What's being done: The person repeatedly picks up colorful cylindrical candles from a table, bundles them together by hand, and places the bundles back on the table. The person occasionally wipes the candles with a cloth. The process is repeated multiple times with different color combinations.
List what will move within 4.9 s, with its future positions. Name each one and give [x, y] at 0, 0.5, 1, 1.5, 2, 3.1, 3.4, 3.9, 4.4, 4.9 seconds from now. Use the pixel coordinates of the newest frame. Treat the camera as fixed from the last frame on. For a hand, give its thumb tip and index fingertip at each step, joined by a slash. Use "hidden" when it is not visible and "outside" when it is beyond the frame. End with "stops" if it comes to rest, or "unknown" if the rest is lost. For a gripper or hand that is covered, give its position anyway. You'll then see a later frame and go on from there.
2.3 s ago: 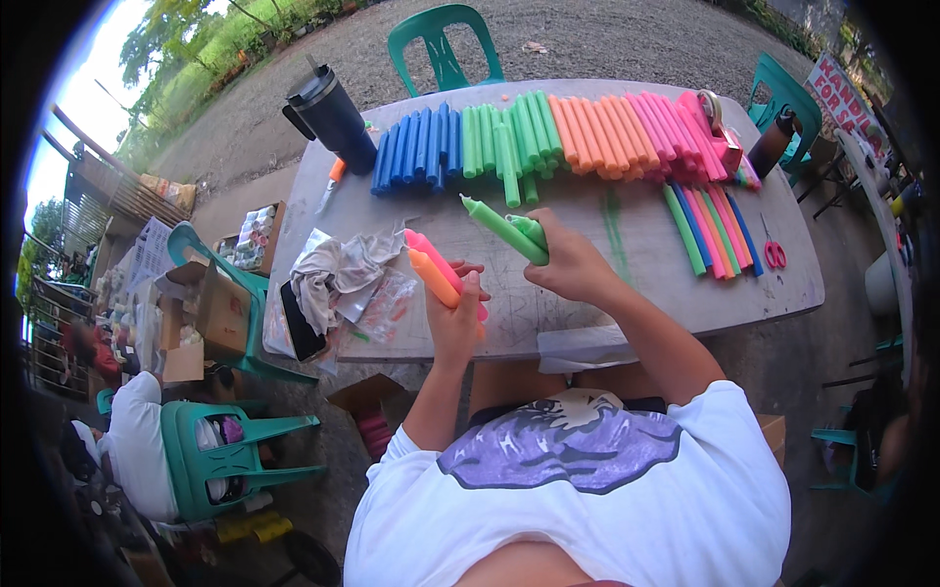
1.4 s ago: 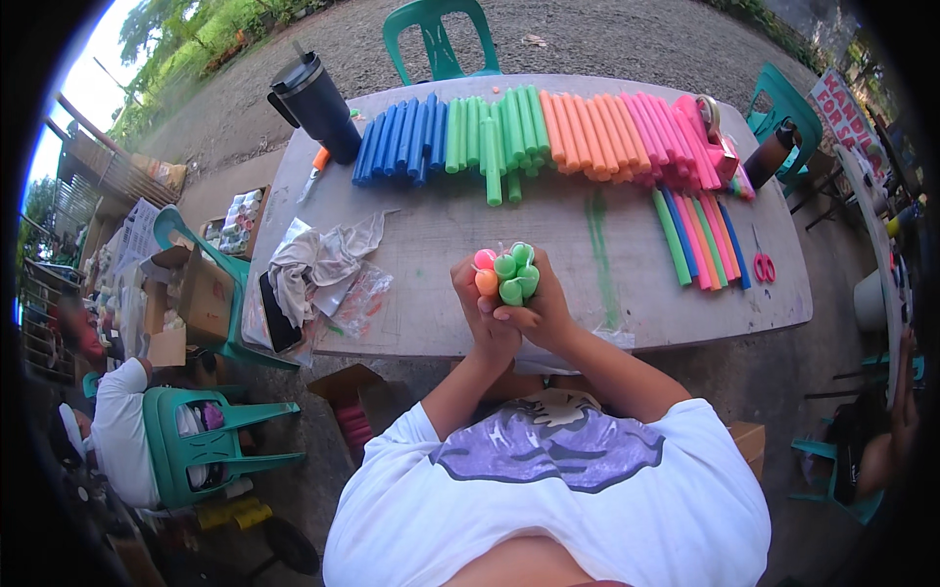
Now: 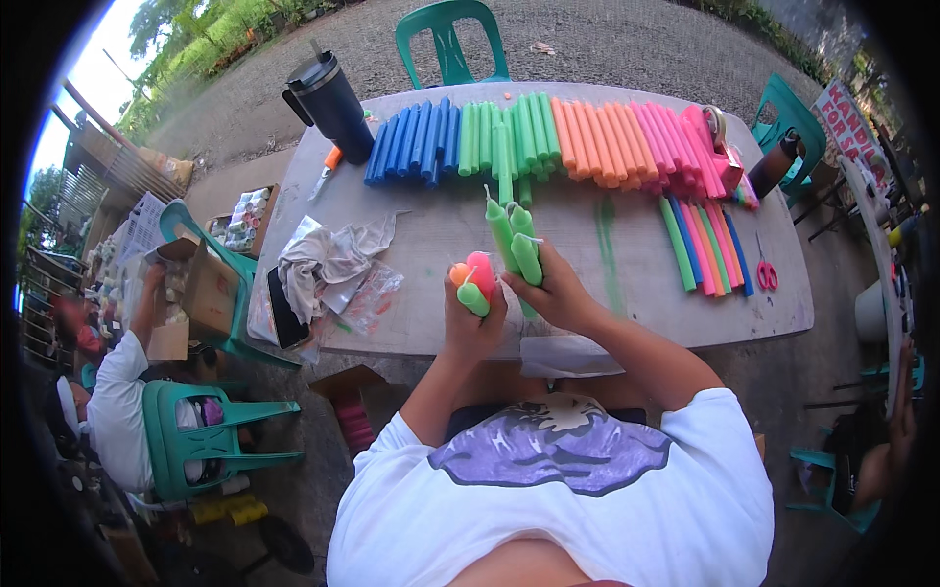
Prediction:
bundle of mixed-color candles: [473, 283] [464, 291] [480, 290] [480, 292] [451, 316] [477, 290] [470, 286] [477, 265] [530, 274] [529, 278]
bunch of green candles: [515, 244] [519, 158] [510, 159] [515, 141] stops
bunch of blue candles: hidden hidden hidden hidden [426, 132] [495, 263] [477, 255] [498, 249] [552, 288] [551, 287]
left hand: [501, 295]/[483, 270] [488, 293]/[459, 274] [498, 299]/[470, 277] [498, 300]/[471, 279] [477, 303]/[454, 298] [490, 280]/[476, 266] [480, 267]/[464, 258] [542, 274]/[494, 239] [553, 296]/[528, 268] [512, 280]/[530, 271]
right hand: [507, 270]/[516, 237] [503, 121]/[524, 103] [504, 215]/[483, 153] [484, 180]/[495, 127] [406, 177]/[402, 149] [474, 250]/[490, 228] [469, 245]/[483, 239] [527, 308]/[526, 240] [527, 321]/[542, 251] [528, 322]/[536, 255]

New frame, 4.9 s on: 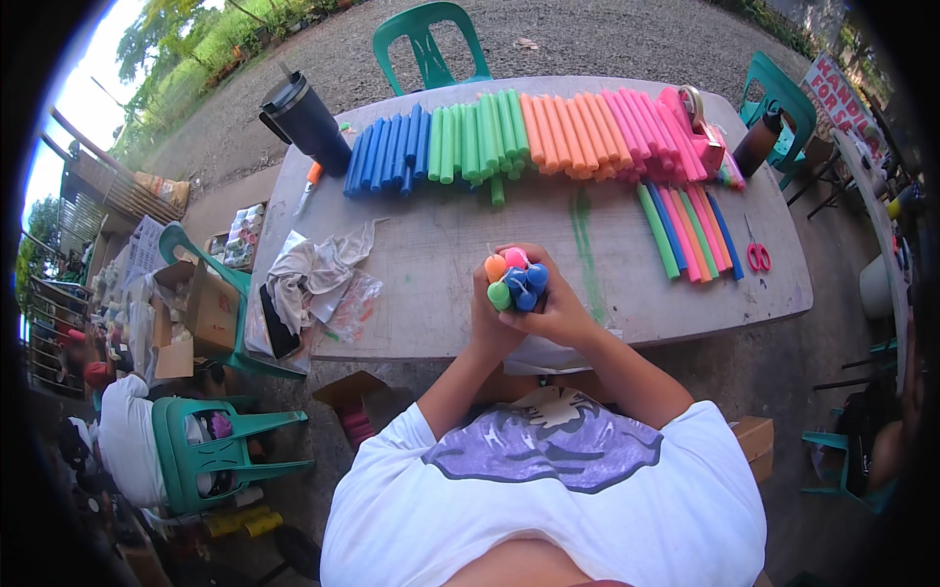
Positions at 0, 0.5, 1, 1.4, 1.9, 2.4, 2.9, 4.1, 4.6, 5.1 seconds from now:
bundle of mixed-color candles: [502, 277] [507, 279] [509, 279] [514, 282] [509, 285] [511, 282] [419, 294] [393, 290] [392, 276] [465, 278]
bunch of blue candles: [526, 285] [527, 289] [528, 288] [534, 293] [533, 298] [549, 283] [514, 241] [499, 221] stops
bunch of blue candles: hidden hidden hidden hidden hidden hidden hidden [390, 190] [420, 278] [510, 257]
left hand: [488, 280]/[507, 270] [508, 280]/[514, 267] [529, 293]/[515, 270] [530, 306]/[504, 266] [537, 311]/[505, 271] [542, 319]/[505, 266] [459, 287]/[436, 278] [420, 282]/[399, 273] [391, 267]/[407, 249] [530, 288]/[487, 256]
right hand: [501, 322]/[505, 255] [505, 330]/[506, 251] [505, 328]/[505, 250] [505, 332]/[503, 258] [510, 330]/[504, 248] [519, 307]/[515, 263] [502, 264]/[505, 234] [390, 204]/[386, 196] [446, 292]/[413, 287] [482, 317]/[503, 231]

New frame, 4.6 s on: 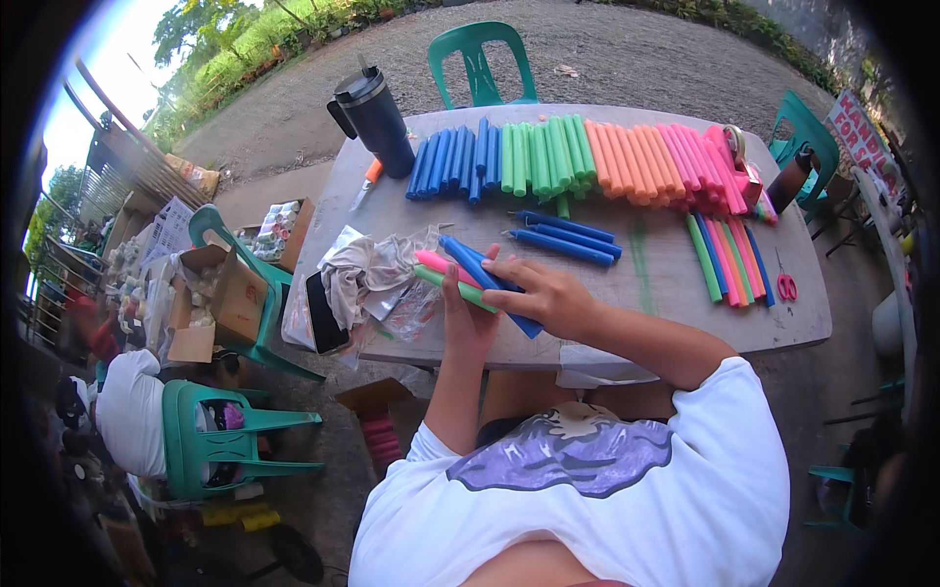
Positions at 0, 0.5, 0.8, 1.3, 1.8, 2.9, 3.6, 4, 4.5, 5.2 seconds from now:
bundle of mixed-color candles: [455, 280] [553, 282] [580, 297] [588, 300] [576, 301] [559, 311] [472, 324] [471, 322] [479, 330] [641, 259]
bunch of blue candles: [566, 239] [566, 239] [566, 239] [566, 239] [566, 239] [566, 239] [543, 269] [469, 144] [476, 166] [472, 156]
bunch of blue candles: [491, 283] [583, 269] [586, 292] [593, 293] [590, 299] [620, 273] [547, 279] [466, 130] [464, 160] [458, 156]
left hand: [459, 271]/[470, 257] [596, 300]/[559, 267] [607, 319]/[562, 270] [611, 323]/[567, 282] [605, 331]/[572, 293] [583, 327]/[556, 301] [510, 322]/[482, 307] [517, 320]/[489, 303] [524, 327]/[494, 309] [614, 288]/[603, 262]
right hand: [513, 300]/[485, 291] [555, 324]/[579, 244] [562, 342]/[581, 268] [565, 327]/[583, 275] [560, 337]/[577, 282] [590, 285]/[594, 264] [571, 298]/[568, 266] [455, 148]/[478, 127] [465, 139]/[470, 135] [625, 317]/[640, 262]

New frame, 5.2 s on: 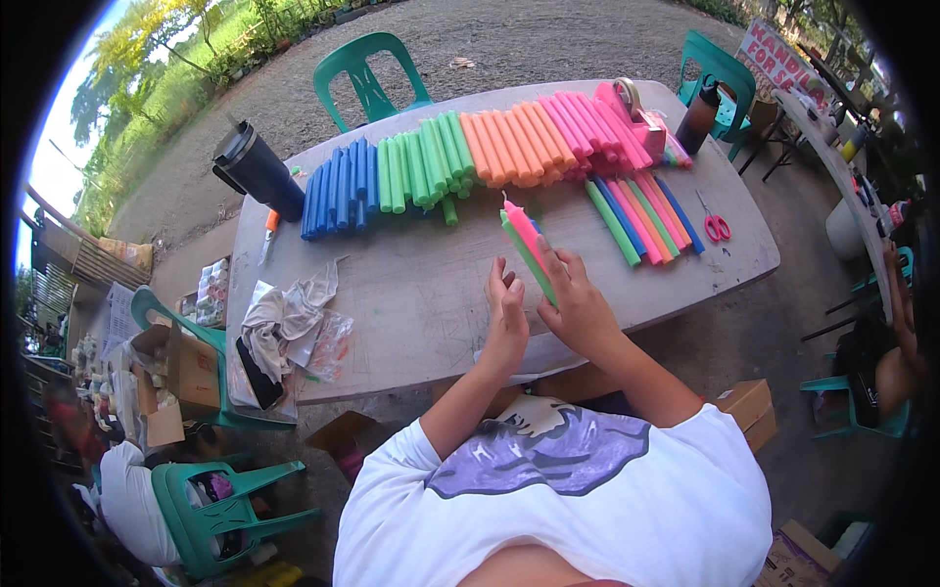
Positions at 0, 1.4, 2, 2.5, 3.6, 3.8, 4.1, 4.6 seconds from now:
bundle of mixed-color candles: [530, 249] [585, 222] [584, 222] [597, 236] stops
clear plastic wrapper: hidden hidden [533, 358] [483, 329] [509, 356] [512, 335] [503, 311] [507, 320]
left hand: [517, 282]/[505, 256] [313, 347]/[307, 339] [316, 339]/[311, 338] [411, 334]/[409, 329] [504, 359]/[493, 347] [487, 339]/[473, 341] [469, 313]/[460, 319] [476, 319]/[465, 322]
right hand: [540, 306]/[540, 248] [581, 254]/[587, 219] [577, 256]/[586, 222] [513, 324]/[503, 265] [534, 344]/[528, 331] [551, 263]/[550, 249] [601, 131]/[624, 116] [583, 131]/[618, 113]

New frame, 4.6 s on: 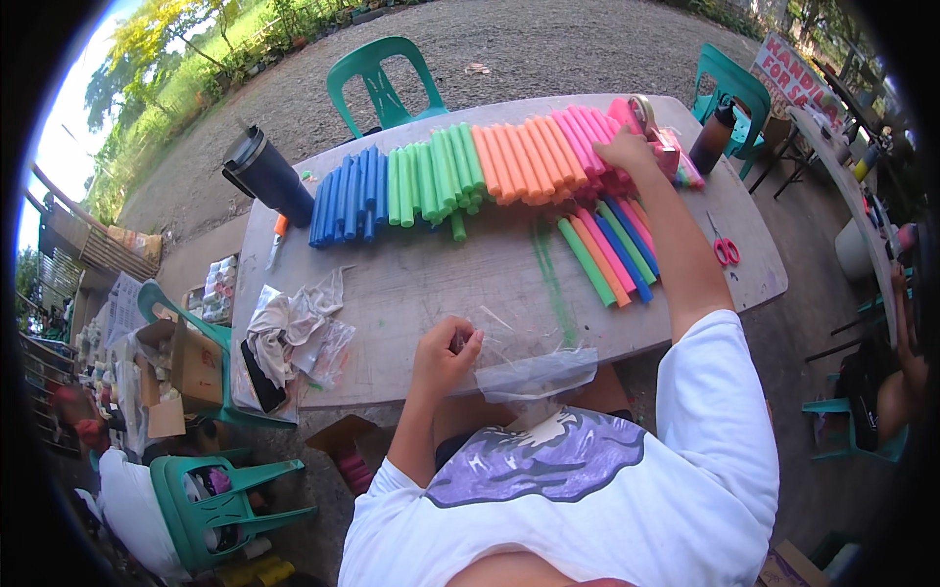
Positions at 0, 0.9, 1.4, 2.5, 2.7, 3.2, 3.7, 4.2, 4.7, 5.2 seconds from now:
clear plastic wrapper: [511, 335] [507, 335] [467, 355] [341, 308] [342, 312] [344, 306] hidden hidden hidden hidden
bunch of pink candles: [617, 151] [613, 158] [618, 163] [555, 171] [562, 181] [585, 198] [612, 234] [414, 319] [429, 319] [419, 302]
bunch of orange candles: hidden hidden hidden hidden hidden [552, 156] [552, 156] [552, 156] [561, 158] [569, 172]
left hand: [479, 335]/[469, 337] [482, 334]/[472, 337] [452, 328]/[441, 312] [380, 328]/[367, 314] [383, 339]/[364, 319] [357, 335]/[328, 322] [354, 333]/[315, 306] [391, 291]/[371, 287] [455, 308]/[429, 299] [451, 299]/[428, 293]
right hand: [595, 146]/[631, 129] [595, 146]/[611, 134] [603, 144]/[619, 132] [551, 151]/[557, 144] [560, 160]/[566, 154] [582, 172]/[587, 165] [604, 214]/[610, 198] [489, 291]/[481, 237] [552, 217]/[551, 174] [559, 213]/[572, 177]

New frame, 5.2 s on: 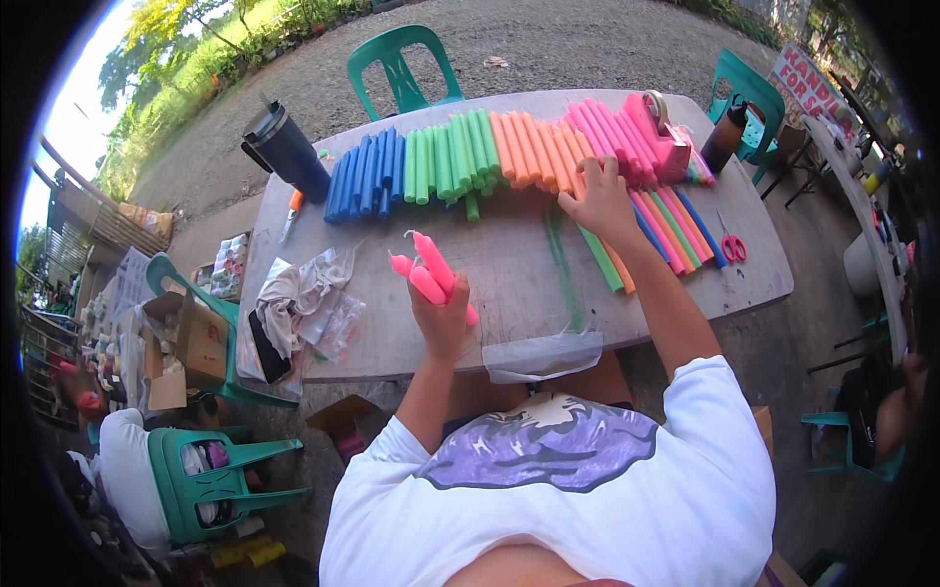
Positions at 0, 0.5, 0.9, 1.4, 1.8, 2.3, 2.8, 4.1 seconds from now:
bunch of pink candles: [430, 274] [437, 272] [460, 270] [489, 270] [487, 277] [487, 271] [486, 272] [483, 282]
bunch of orange candles: [582, 161] [603, 156] [492, 271] [516, 274] [516, 280] [516, 275] [515, 277] [505, 285]
left hand: [461, 277]/[439, 271] [463, 272]/[441, 249] [517, 290]/[475, 253] [535, 301]/[496, 264] [532, 306]/[494, 263] [535, 307]/[488, 259] [535, 309]/[486, 255] [507, 305]/[499, 266]
right hand: [571, 200]/[585, 167] [590, 197]/[610, 161] [497, 312]/[503, 256] [492, 319]/[499, 256] [498, 318]/[505, 261] [497, 317]/[505, 259] [500, 319]/[504, 263] [504, 299]/[511, 257]

